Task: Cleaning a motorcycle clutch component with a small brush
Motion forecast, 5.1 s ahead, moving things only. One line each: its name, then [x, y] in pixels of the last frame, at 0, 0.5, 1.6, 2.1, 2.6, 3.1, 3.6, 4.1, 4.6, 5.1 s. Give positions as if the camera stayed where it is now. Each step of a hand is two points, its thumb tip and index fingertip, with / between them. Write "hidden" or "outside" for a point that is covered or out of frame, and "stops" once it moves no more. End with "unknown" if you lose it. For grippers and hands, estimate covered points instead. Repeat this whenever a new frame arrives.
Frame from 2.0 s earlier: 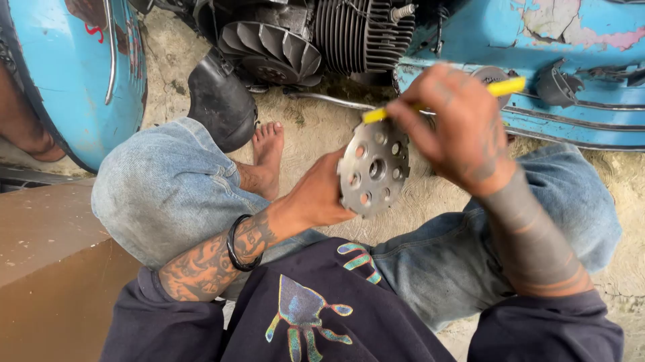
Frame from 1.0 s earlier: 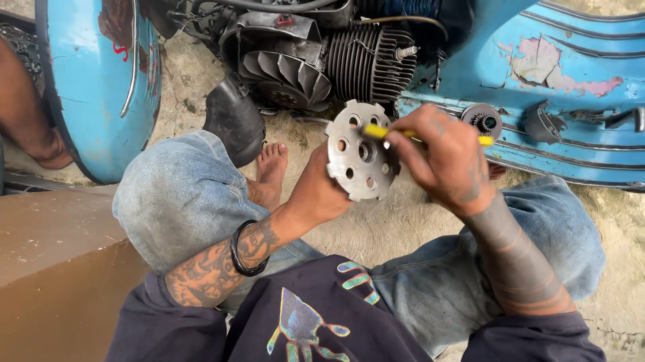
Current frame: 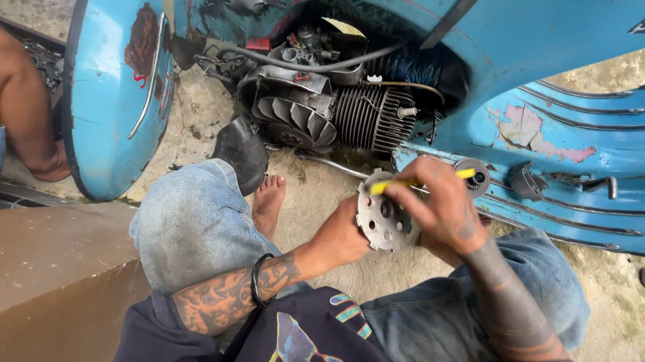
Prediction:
round perforated metal clutch plate: [387, 211] [398, 222] [381, 233] [374, 230] [384, 209] [384, 208] [378, 202] [374, 203] [371, 207] [374, 214]
small yellow-handled brush: [419, 181] [426, 190] [421, 194] [412, 203] [436, 198] [427, 219] [465, 190] [436, 195] [438, 181] [427, 173]
left hand: [385, 213]/[380, 200] [406, 237]/[400, 231] [381, 255]/[378, 241] [391, 253]/[387, 236] [408, 233]/[390, 221] [403, 232]/[390, 223] [401, 229]/[391, 221] [389, 232]/[383, 224] [385, 229]/[382, 221] [381, 229]/[381, 221]
right hand: [389, 189]/[396, 180] [396, 207]/[408, 197] [387, 210]/[406, 196] [375, 221]/[393, 208] [402, 207]/[420, 199] [399, 231]/[414, 223] [431, 189]/[447, 188] [409, 200]/[422, 194] [408, 181]/[424, 179] [404, 169]/[417, 171]

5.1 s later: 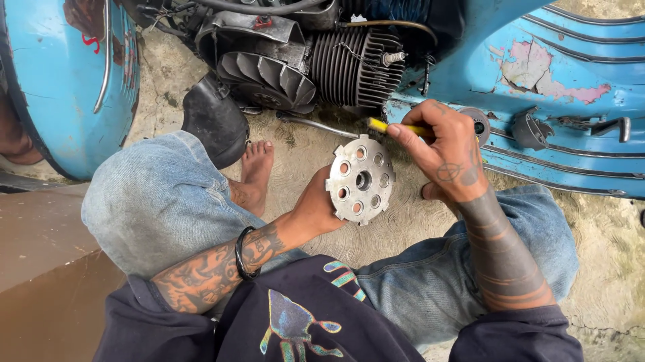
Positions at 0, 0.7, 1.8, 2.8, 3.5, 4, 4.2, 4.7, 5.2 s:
round perforated metal clutch plate: [360, 180] [360, 186] [357, 189] [356, 184] [349, 165] [354, 166] [353, 169] stops
small yellow-handled brush: [416, 131] [390, 147] [395, 167] [399, 160] [408, 163] [403, 158] [401, 157] [400, 157] [398, 171]
left hand: [367, 197]/[367, 188] [364, 201]/[366, 189] [365, 208]/[368, 191] [363, 204]/[362, 193] [339, 173]/[350, 146] [355, 184]/[353, 143] [355, 187]/[353, 147] [360, 195]/[346, 169] [366, 196]/[348, 171]
right hand: [390, 128]/[405, 130] [359, 151]/[369, 149] [366, 169]/[374, 166] [362, 163]/[374, 163] [370, 162]/[384, 161] [376, 160]/[380, 155] [374, 159]/[379, 155] [373, 167]/[381, 157] [366, 180]/[371, 174]

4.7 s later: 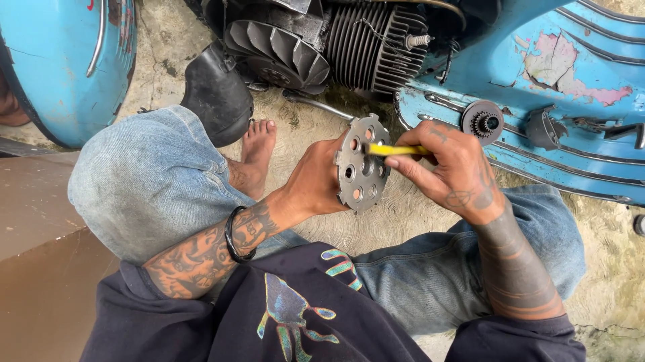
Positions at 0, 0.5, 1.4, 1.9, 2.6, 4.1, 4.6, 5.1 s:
small yellow-handled brush: [418, 150] [416, 164] [432, 143] [431, 149] [427, 151] [426, 148] [419, 164] [429, 159]
left hand: [372, 187]/[360, 158] [379, 189]/[361, 160] [374, 188]/[356, 163] [370, 191]/[353, 167] [370, 190]/[354, 169] [367, 192]/[349, 176] [366, 189]/[359, 176] [366, 184]/[365, 174]
right hand: [389, 158]/[397, 148] [381, 171]/[386, 165] [404, 149]/[412, 141] [400, 156]/[407, 148] [399, 157]/[405, 151] [400, 151]/[407, 150] [386, 168]/[391, 162] [392, 160]/[395, 156]

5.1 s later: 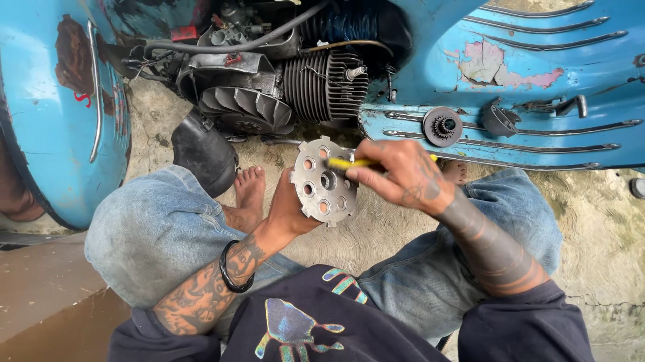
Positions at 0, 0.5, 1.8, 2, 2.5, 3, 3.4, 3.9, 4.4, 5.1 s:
round perforated metal clutch plate: [324, 181] [326, 174] [338, 175] [353, 169] [374, 147] [370, 140] [376, 137] [370, 139] [388, 135] [334, 149]
small yellow-handled brush: [382, 162] [390, 147] [381, 155] [398, 151] [427, 125] [421, 131] [425, 128] [419, 130] [441, 125] [383, 152]
left hand: [337, 195]/[334, 187] [341, 186]/[334, 185] [349, 185]/[344, 159] [357, 179]/[353, 147] [421, 253]/[450, 171] [375, 136]/[404, 89] [243, 130]/[264, 110] [386, 164]/[423, 115] [376, 158]/[417, 107] [286, 127]/[335, 120]
right hand: [351, 169]/[355, 166] [361, 152]/[370, 151] [363, 159]/[363, 152] [381, 142]/[376, 142] [416, 137]/[411, 123] [407, 123]/[409, 117] [405, 120]/[412, 112] [400, 122]/[405, 117] [427, 114]/[424, 106] [361, 160]/[361, 145]

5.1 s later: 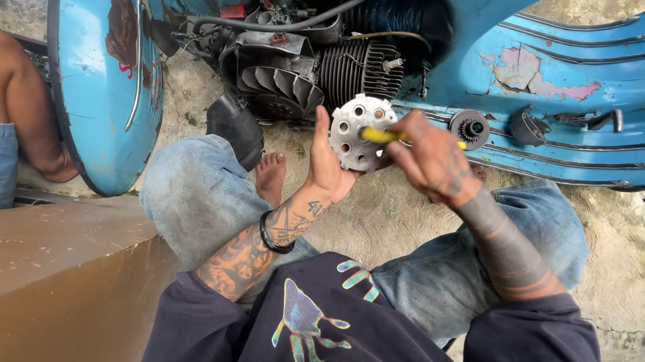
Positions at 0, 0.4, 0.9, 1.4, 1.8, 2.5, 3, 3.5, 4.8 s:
round perforated metal clutch plate: [363, 134] [362, 148] [365, 158] [366, 165] [366, 166] [359, 163] stops
small yellow-handled brush: [411, 140] [398, 143] [416, 136] [424, 133] [405, 146] [390, 143] [405, 129] [409, 127] [394, 146]
left hand: [319, 107]/[366, 106] [331, 122]/[368, 125] [342, 129]/[375, 135] [340, 136]/[376, 142] [340, 134]/[376, 140] [331, 133]/[363, 135] [333, 133]/[368, 136] stops
right hand: [389, 146]/[390, 132] [369, 154]/[375, 150] [385, 149]/[394, 140] [389, 145]/[403, 138] [372, 160]/[384, 155] [358, 155]/[372, 151] [371, 138]/[383, 134] [374, 136]/[386, 133] [363, 158]/[376, 153]

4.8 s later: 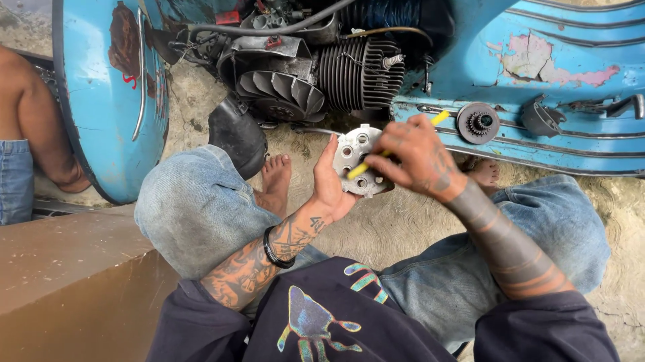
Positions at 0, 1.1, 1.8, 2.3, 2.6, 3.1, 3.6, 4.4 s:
round perforated metal clutch plate: [363, 161] [359, 157] [353, 150] [352, 150] [352, 148] [352, 148] [355, 150] [366, 157]
small yellow-handled brush: [396, 146] [404, 149] [413, 142] [409, 143] [408, 147] [415, 137] [420, 133] [420, 139]
left hand: [334, 132]/[370, 133] [330, 133]/[364, 133] [320, 123]/[357, 125] [319, 120]/[354, 121] [317, 122]/[350, 120] [318, 121]/[351, 121] [322, 124]/[354, 123] [335, 139]/[363, 131]
right hand: [365, 159]/[378, 154] [372, 165]/[383, 161] [377, 158]/[391, 152] [376, 158]/[389, 151] [372, 162]/[385, 155] [379, 149]/[393, 143] [386, 139]/[398, 135] [394, 141]/[399, 137]

